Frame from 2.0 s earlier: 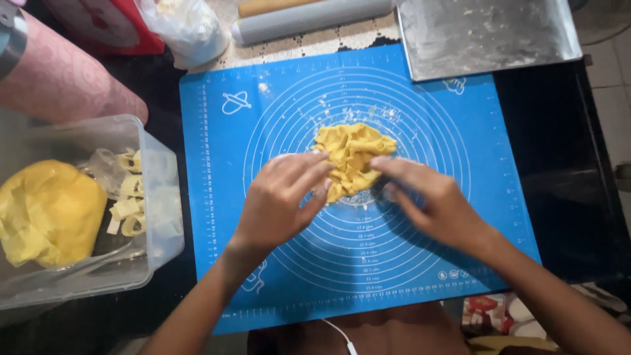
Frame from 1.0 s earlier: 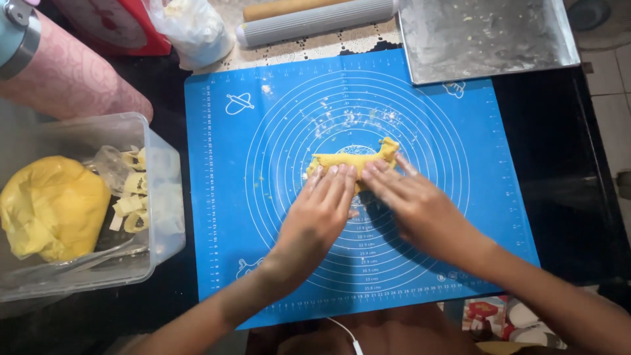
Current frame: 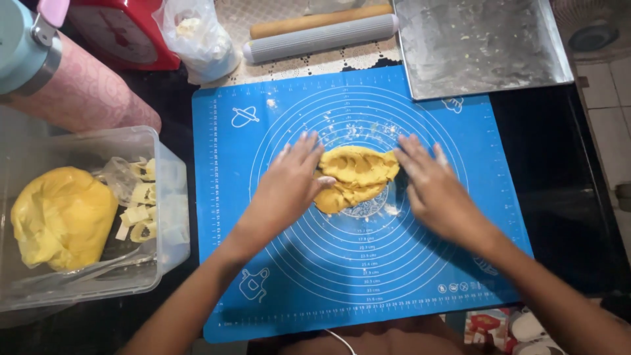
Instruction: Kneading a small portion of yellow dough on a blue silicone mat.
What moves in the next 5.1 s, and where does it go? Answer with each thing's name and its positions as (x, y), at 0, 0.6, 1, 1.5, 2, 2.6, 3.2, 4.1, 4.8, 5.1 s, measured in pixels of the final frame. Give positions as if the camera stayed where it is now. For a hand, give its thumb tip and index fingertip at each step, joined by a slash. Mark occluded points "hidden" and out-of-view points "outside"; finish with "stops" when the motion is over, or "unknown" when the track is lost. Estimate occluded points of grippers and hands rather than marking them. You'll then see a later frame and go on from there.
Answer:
left hand: (335, 182)/(324, 146) (360, 233)/(353, 188) (356, 215)/(349, 173) (247, 103)/(247, 98) (250, 104)/(243, 98) (241, 92)/(239, 89) (243, 79)/(240, 76) (310, 317)/(302, 301) (307, 326)/(302, 331) (306, 319)/(298, 331)
right hand: (416, 187)/(392, 154) (396, 227)/(357, 193) (392, 211)/(360, 183) (463, 80)/(462, 79) (454, 100)/(458, 94) (376, 81)/(381, 72) (391, 69)/(388, 68) (433, 302)/(433, 286) (441, 306)/(430, 303) (437, 307)/(427, 300)

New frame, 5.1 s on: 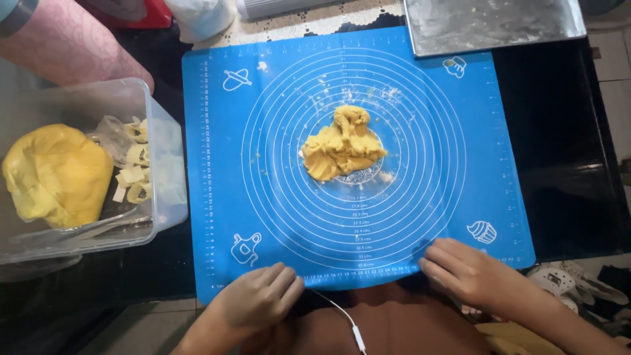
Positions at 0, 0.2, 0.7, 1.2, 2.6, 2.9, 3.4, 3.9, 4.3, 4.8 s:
left hand: (296, 280)/(289, 291) (295, 279)/(288, 291) (289, 279)/(292, 281) (328, 118)/(335, 98) (257, 60)/(251, 50) (257, 57)/(252, 56) (252, 50)/(250, 51) (253, 51)/(247, 41) (242, 42)/(245, 40) (270, 190)/(270, 138)
right hand: (427, 272)/(417, 263) (428, 268)/(418, 263) (430, 272)/(429, 277) (358, 107)/(349, 92) (390, 44)/(393, 31) (389, 43)/(396, 26) (403, 33)/(400, 33) (399, 24)/(403, 18) (399, 24)/(402, 20) (425, 172)/(410, 120)

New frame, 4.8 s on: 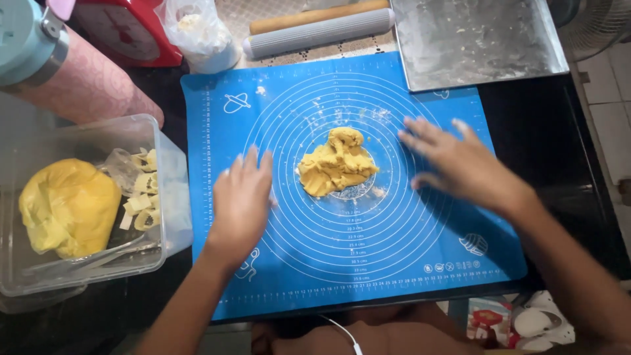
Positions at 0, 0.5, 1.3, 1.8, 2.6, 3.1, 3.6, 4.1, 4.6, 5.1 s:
small piece of yellow dough: (337, 164) (337, 164) (337, 164) (337, 164) (335, 164) (344, 148) (336, 149) (338, 157) (346, 153) (340, 148)
left hand: (269, 207)/(268, 157) (290, 207)/(266, 162) (312, 146)/(316, 116) (287, 125)/(277, 92) (348, 199)/(348, 165) (352, 172)/(344, 146) (351, 201)/(344, 169) (320, 128)/(329, 136) (345, 172)/(349, 157) (357, 181)/(345, 151)
right hand: (415, 187)/(399, 138) (399, 213)/(392, 160) (359, 147)/(351, 110) (372, 120)/(366, 87) (369, 192)/(351, 172) (351, 158)/(349, 154) (355, 182)/(346, 168) (365, 106)/(359, 123) (360, 182)/(348, 170) (354, 164)/(351, 163)

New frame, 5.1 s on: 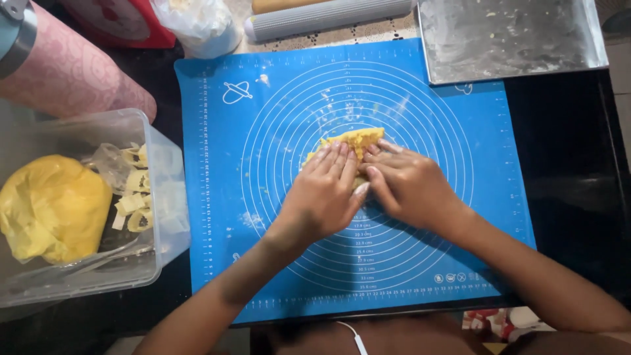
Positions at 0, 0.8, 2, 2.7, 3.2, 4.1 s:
small piece of yellow dough: (353, 152) (348, 171) (350, 166) (351, 175) (362, 177) (361, 167)
left hand: (370, 188)/(358, 154) (338, 153)/(348, 136) (377, 214)/(360, 179) (322, 206)/(324, 150) (340, 208)/(344, 150) (359, 206)/(358, 157)
right hand: (368, 170)/(364, 168) (375, 183)/(360, 172) (374, 177)/(360, 174) (395, 153)/(375, 149) (389, 194)/(380, 154) (397, 205)/(365, 162)

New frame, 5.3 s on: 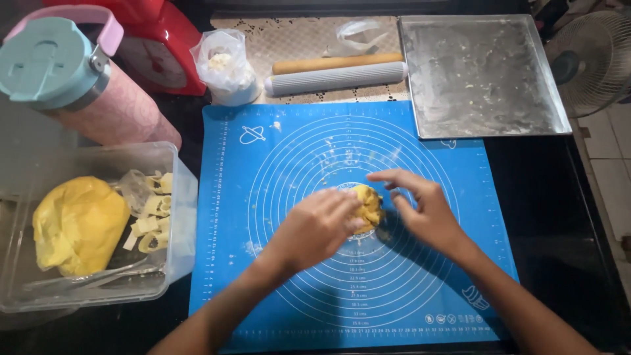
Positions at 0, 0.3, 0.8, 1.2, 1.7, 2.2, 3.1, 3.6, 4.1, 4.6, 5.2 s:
small piece of yellow dough: (362, 208) (357, 208) (349, 214) (353, 215) (359, 222) (353, 227) (348, 219) (345, 224) (360, 232) stops
left hand: (363, 227)/(365, 203) (371, 254)/(368, 224) (367, 271)/(357, 250) (359, 242)/(355, 242) (348, 230)/(351, 206) (329, 265)/(357, 232) (324, 187)/(335, 187) (270, 99)/(258, 80) (214, 50)/(221, 55) (229, 67)/(238, 68) (385, 192)/(382, 197)
right hand: (395, 196)/(367, 177) (393, 222)/(358, 203) (372, 249)/(353, 231) (396, 232)/(369, 233) (404, 213)/(367, 197) (416, 269)/(361, 236) (410, 230)/(369, 211) (378, 246)/(351, 248) (410, 229)/(382, 236) (425, 208)/(397, 216) (441, 179)/(417, 179)

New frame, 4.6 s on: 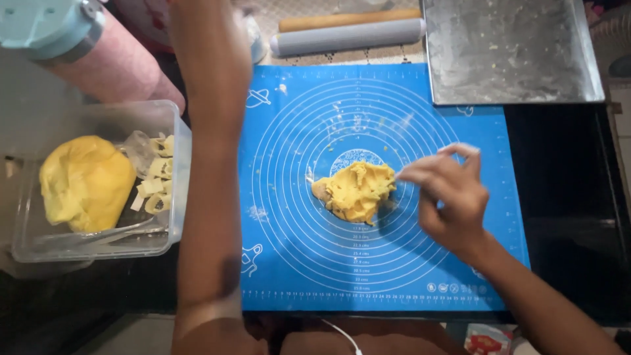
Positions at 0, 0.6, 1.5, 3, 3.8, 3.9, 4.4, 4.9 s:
left hand: (226, 11)/(234, 12) (388, 146)/(384, 152) (341, 166)/(350, 196) (386, 168)/(388, 169) (209, 4)/outside (204, 5)/outside (238, 23)/(245, 24) (414, 115)/(413, 120)
right hand: (431, 171)/(401, 178) (452, 144)/(426, 142) (449, 143)/(422, 145) (446, 145)/(418, 149) (443, 145)/(417, 150) (443, 145)/(417, 151) (447, 142)/(416, 152) (445, 147)/(419, 153)

